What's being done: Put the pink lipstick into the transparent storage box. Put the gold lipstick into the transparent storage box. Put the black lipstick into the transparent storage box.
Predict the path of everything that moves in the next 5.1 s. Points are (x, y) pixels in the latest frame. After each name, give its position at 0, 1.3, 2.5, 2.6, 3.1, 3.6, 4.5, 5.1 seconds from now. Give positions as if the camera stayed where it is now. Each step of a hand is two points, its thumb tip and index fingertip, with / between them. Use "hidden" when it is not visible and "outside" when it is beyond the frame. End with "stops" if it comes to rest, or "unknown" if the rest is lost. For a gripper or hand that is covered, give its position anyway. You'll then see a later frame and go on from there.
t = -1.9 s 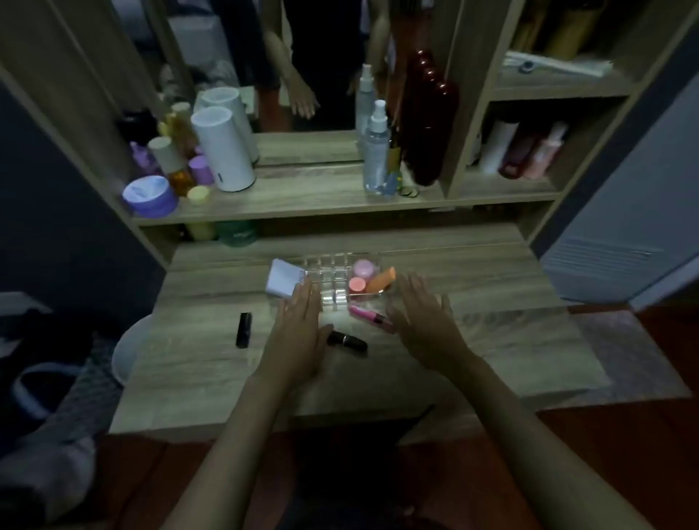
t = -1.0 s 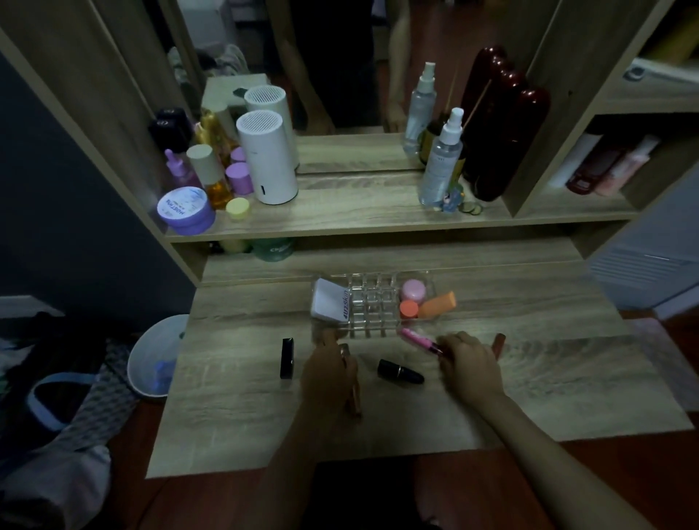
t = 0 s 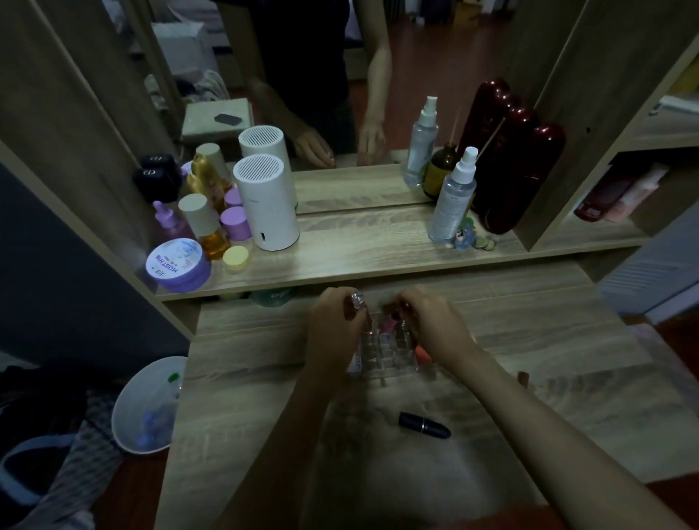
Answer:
gold lipstick: (359, 306) (370, 311) stops
slim reddish-brown lipstick: (523, 381) (516, 414) (426, 313) (422, 309) (400, 315) stops
square black lipstick: (298, 421) (298, 421) (298, 421) (298, 421) (298, 421) (298, 413) (313, 391) (364, 334)
bullet-shaped black lipstick: (424, 425) (424, 425) (424, 425) (424, 425) (424, 425) (424, 425) (424, 426) (413, 348)
left hand: (361, 306)/(361, 299) (377, 307)/(375, 295) (322, 372)/(316, 353) (323, 376)/(315, 356) (272, 399)/(271, 375) (309, 412)/(296, 410) (316, 395)/(310, 385) (366, 342)/(363, 331)
right hand: (401, 311)/(394, 305) (513, 383)/(525, 373) (423, 318)/(420, 321) (420, 312)/(417, 317) (412, 316)/(400, 311) (405, 322)/(392, 312) (433, 442)/(426, 414) (413, 356)/(413, 342)

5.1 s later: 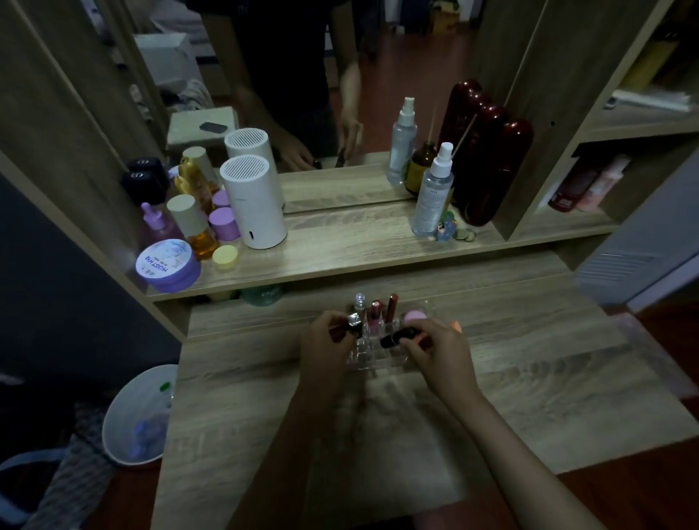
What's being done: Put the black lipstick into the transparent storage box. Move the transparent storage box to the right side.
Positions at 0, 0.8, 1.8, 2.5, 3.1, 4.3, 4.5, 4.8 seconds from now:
bullet-shaped black lipstick: (401, 337) (382, 330) stops
transparent storage box: (376, 340) (376, 340) (376, 340) (376, 340) (376, 340) (376, 338) (377, 337) (401, 334)
left hand: (356, 333)/(352, 323) (354, 340)/(360, 329) (363, 306)/(351, 292) (364, 305)/(362, 286) (281, 311)/(286, 306) (293, 347)/(316, 343) (296, 345)/(323, 339) (324, 338)/(354, 338)
right hand: (401, 344)/(401, 331) (377, 331)/(377, 321) (395, 301)/(398, 286) (393, 298)/(392, 290) (477, 284)/(469, 279) (478, 329)/(448, 333) (478, 327)/(447, 333) (503, 325)/(471, 328)

